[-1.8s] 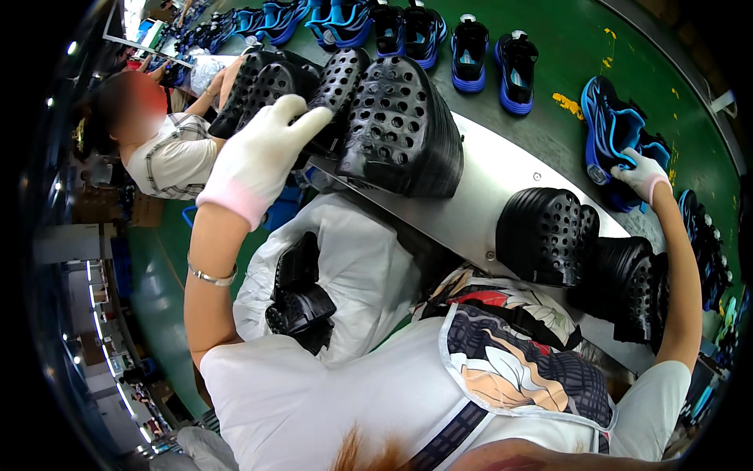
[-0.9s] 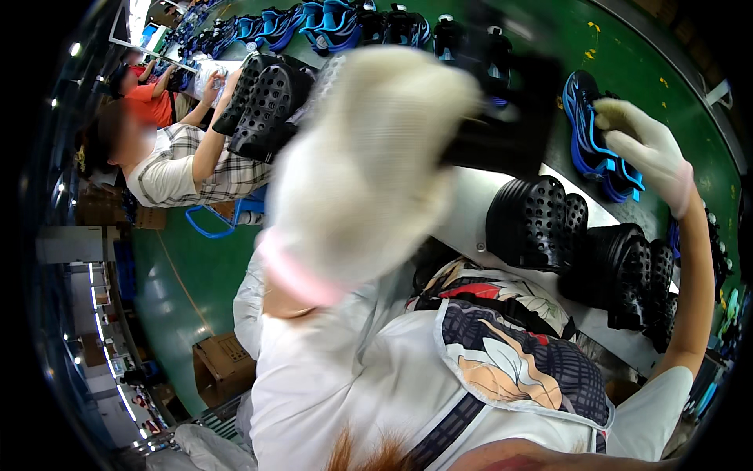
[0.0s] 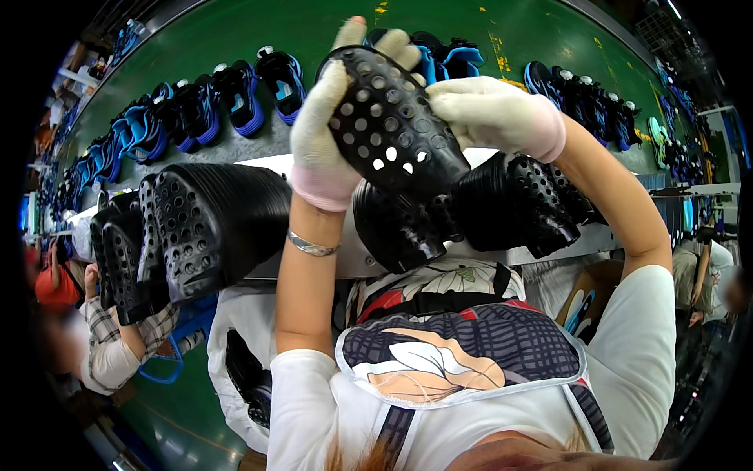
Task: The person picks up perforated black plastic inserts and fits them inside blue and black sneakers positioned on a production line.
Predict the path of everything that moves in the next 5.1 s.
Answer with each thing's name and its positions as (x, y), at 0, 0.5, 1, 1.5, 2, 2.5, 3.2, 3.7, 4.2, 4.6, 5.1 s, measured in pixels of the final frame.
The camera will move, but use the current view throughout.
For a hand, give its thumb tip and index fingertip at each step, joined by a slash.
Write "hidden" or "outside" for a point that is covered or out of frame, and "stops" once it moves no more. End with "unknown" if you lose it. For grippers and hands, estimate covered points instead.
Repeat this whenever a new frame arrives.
perforated black plastic insert: (391, 120) (389, 118) (424, 85) hidden hidden hidden hidden hidden hidden hidden hidden
large blue and black sneaker: (391, 90) (391, 90) (385, 68) (383, 74) (378, 77) (352, 84) (289, 140) stops
left hand: (336, 63)/(372, 29) (354, 56)/(364, 66) (413, 119)/(406, 111) (421, 132)/(416, 122) (418, 131)/(410, 125) (417, 136)/(402, 107) (176, 309)/(139, 334) (160, 287)/(120, 310) (138, 328)/(118, 331) (137, 295)/(116, 298) (148, 303)/(139, 290)
right hand: (441, 106)/(424, 121) (410, 148)/(441, 134) (446, 79)/(477, 87) (407, 88)/(410, 83) (397, 85)/(394, 80) (350, 69)/(356, 66) (129, 199)/(140, 185) (107, 199)/(141, 202) (111, 186)/(140, 187) (100, 194)/(124, 182) (101, 205)/(122, 198)

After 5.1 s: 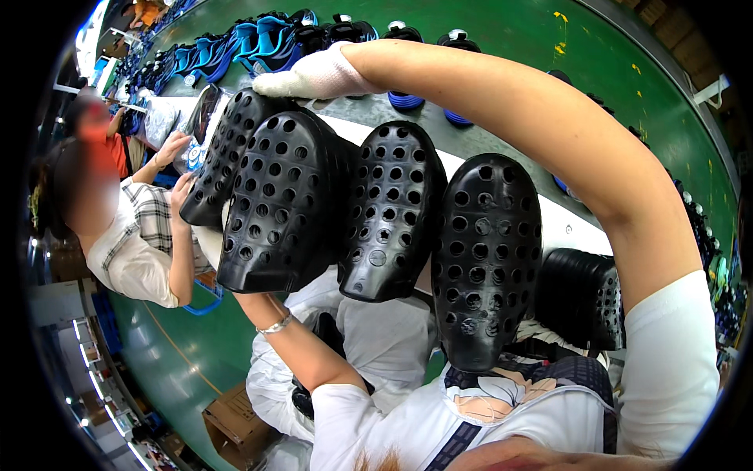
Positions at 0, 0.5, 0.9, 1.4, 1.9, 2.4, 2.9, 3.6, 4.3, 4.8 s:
perforated black plastic insert: (487, 257) (487, 257) (487, 257) (487, 257) (487, 257) (487, 257) (487, 257) (487, 257) (485, 238) (634, 270)
large blue and black sneaker: (578, 185) (578, 185) (578, 185) (578, 185) (578, 185) (597, 142) (615, 155) (590, 126) stops
left hand: (232, 232)/(223, 211) (215, 222)/(212, 196) (188, 244)/(180, 215) (586, 256)/(601, 232) (546, 161)/(536, 128) (565, 160)/(551, 150) (594, 172)/(585, 151) (501, 310)/(527, 291) (411, 307)/(453, 246) (564, 319)/(623, 280)
right hand: (250, 93)/(271, 102) (311, 47)/(349, 69) (547, 79)/(531, 78) (665, 237)/(659, 213) (614, 313)/(620, 299) (614, 310)/(622, 298) (613, 310)/(621, 297) (612, 310)/(620, 294) (603, 314)/(613, 302) (641, 325)/(628, 296)

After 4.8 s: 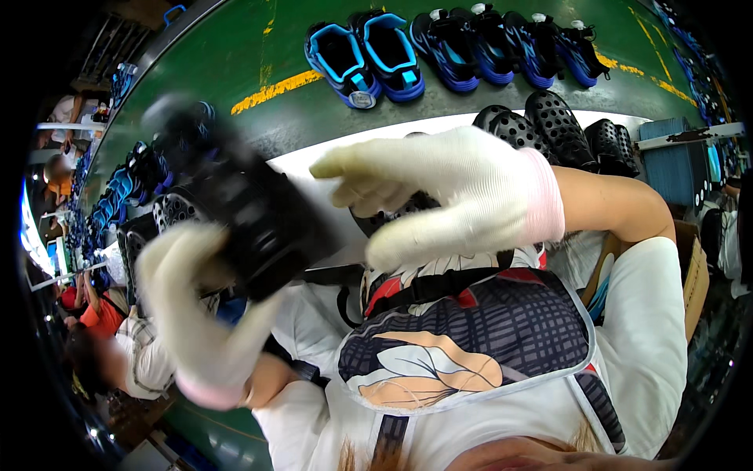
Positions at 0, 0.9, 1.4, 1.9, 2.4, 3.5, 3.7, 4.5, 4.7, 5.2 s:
perforated black plastic insert: (235, 200) (328, 73) (368, 67) (375, 50) hidden hidden hidden hidden hidden hidden
perforated black plastic insert: (518, 132) (518, 132) (518, 132) (518, 132) (518, 132) (539, 165) (535, 168) (539, 166) (544, 167) (497, 121)
large blue and black sneaker: (391, 55) (391, 55) (391, 55) (357, 47) (363, 54) (327, 55) stops
small blue and black sneaker: (445, 51) (445, 51) (445, 51) (445, 51) (445, 51) (421, 48) (425, 56) (406, 68) (400, 63) (395, 59)
left hand: (262, 278)/(213, 227) (326, 80)/(338, 65) (372, 67)/(389, 69) (397, 96)/(386, 74) (406, 105)/(397, 103) (429, 87)/(420, 65) (432, 74)/(414, 74) (400, 73)/(376, 58) (402, 70)/(381, 45) (410, 0)/(467, 20)
right hand: (384, 232)/(360, 201) (370, 119)/(405, 90) (396, 82)/(426, 82) (375, 48)/(408, 39) (368, 60)/(367, 56) (576, 222)/(572, 180) (576, 223)/(569, 178) (572, 210)/(568, 161) (574, 212)/(574, 165) (555, 190)/(552, 93)

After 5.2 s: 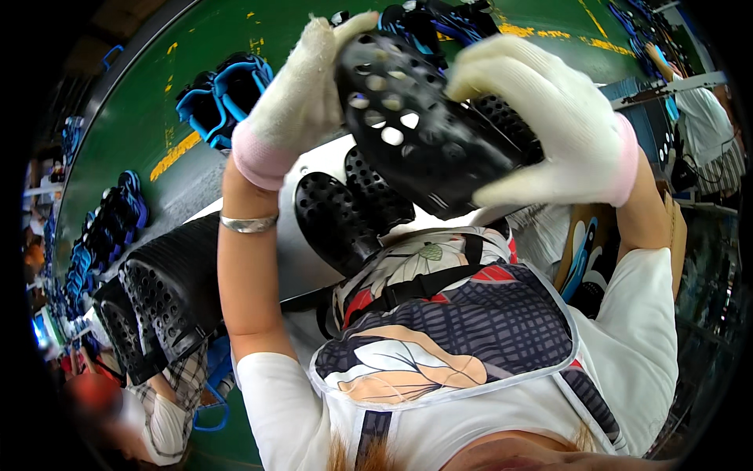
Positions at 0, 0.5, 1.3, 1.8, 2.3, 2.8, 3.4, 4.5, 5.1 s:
perforated black plastic insert: (418, 124) (304, 108) (489, 139) (472, 148) stops
small blue and black sneaker: (312, 78) (300, 76) (300, 76) (301, 81) (332, 88) (357, 69) (235, 123) stops
left hand: (308, 19)/(376, 23) (240, 63)/(273, 68) (306, 100)/(301, 90) (309, 86)/(302, 88) (309, 114)/(298, 108) (309, 102)/(307, 84) (263, 187)/(260, 179) (253, 191)/(254, 181) (244, 200)/(232, 185)
right hand: (489, 183)/(467, 85) (323, 119)/(348, 95) (514, 176)/(528, 140) (552, 160)/(559, 135) (593, 134)/(596, 128) (563, 142)/(567, 114) (571, 128)/(572, 107) (566, 131)/(568, 110) (581, 129)/(585, 111)

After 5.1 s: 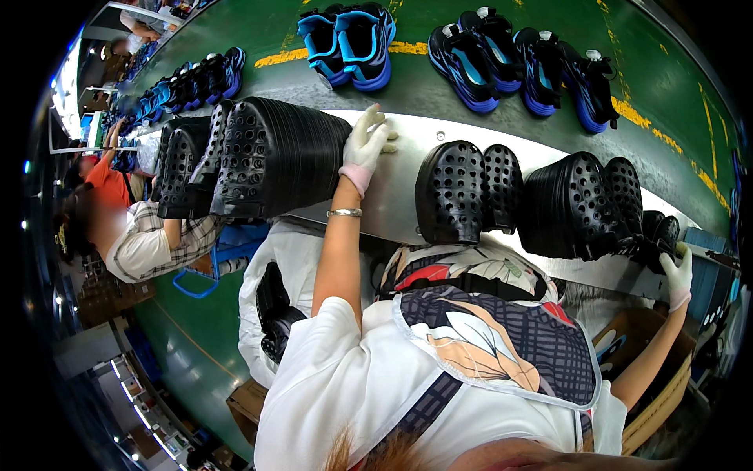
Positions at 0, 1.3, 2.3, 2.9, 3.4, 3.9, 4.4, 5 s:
small perforated black plastic insert: (659, 241) (575, 131) (482, 80) (463, 38) (458, 64) (446, 61) hidden hidden
small blue and black sneaker: (462, 68) (462, 68) (436, 57) (422, 40) (427, 60) (426, 63) (426, 65) (391, 61)
left hand: (382, 126)/(377, 108) (442, 65)/(468, 62) (467, 108)/(460, 90) (461, 78)/(451, 62) (478, 104)/(474, 93) (479, 110)/(469, 108) (478, 112)/(465, 114) (429, 95)/(418, 90)
right hand: (666, 256)/(676, 245) (591, 180)/(607, 103) (497, 86)/(517, 79) (478, 40)/(501, 34) (473, 61)/(497, 59) (455, 80)/(462, 76) (443, 70)/(450, 72) (424, 70)/(420, 65)

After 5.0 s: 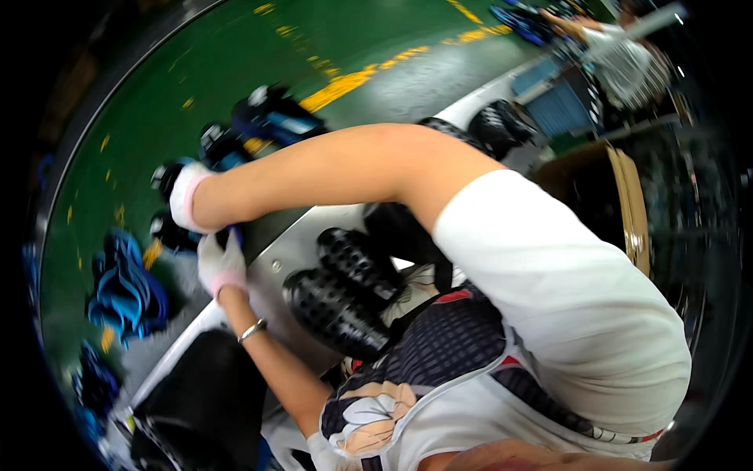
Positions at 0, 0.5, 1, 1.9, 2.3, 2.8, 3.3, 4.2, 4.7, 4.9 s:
small perforated black plastic insert: hidden hidden (509, 125) (521, 120) (343, 170) (241, 236) (256, 195) hidden hidden hidden
small blue and black sneaker: (182, 232) (207, 204) (207, 203) (185, 230) stops
small blue and black sneaker: (174, 180) (229, 166) (225, 179) (225, 179) (225, 179) (225, 179) (221, 176) (232, 174) (219, 176) (192, 187)
left hand: (232, 228)/(222, 230) (241, 217)/(232, 216) (226, 225)/(203, 203) (225, 243)/(206, 231) (249, 227)/(250, 185) (233, 240)/(227, 220) (268, 217)/(255, 203) (280, 204)/(271, 203) (258, 202)/(243, 201) (220, 204)/(204, 198)
right hand: (210, 215)/(203, 211) (279, 189)/(274, 184) (526, 116)/(522, 109) (535, 138)/(534, 121) (411, 172)/(391, 156) (285, 245)/(290, 204) (270, 197)/(289, 173) (236, 188)/(236, 181) (243, 184)/(247, 161) (386, 90)/(381, 75)

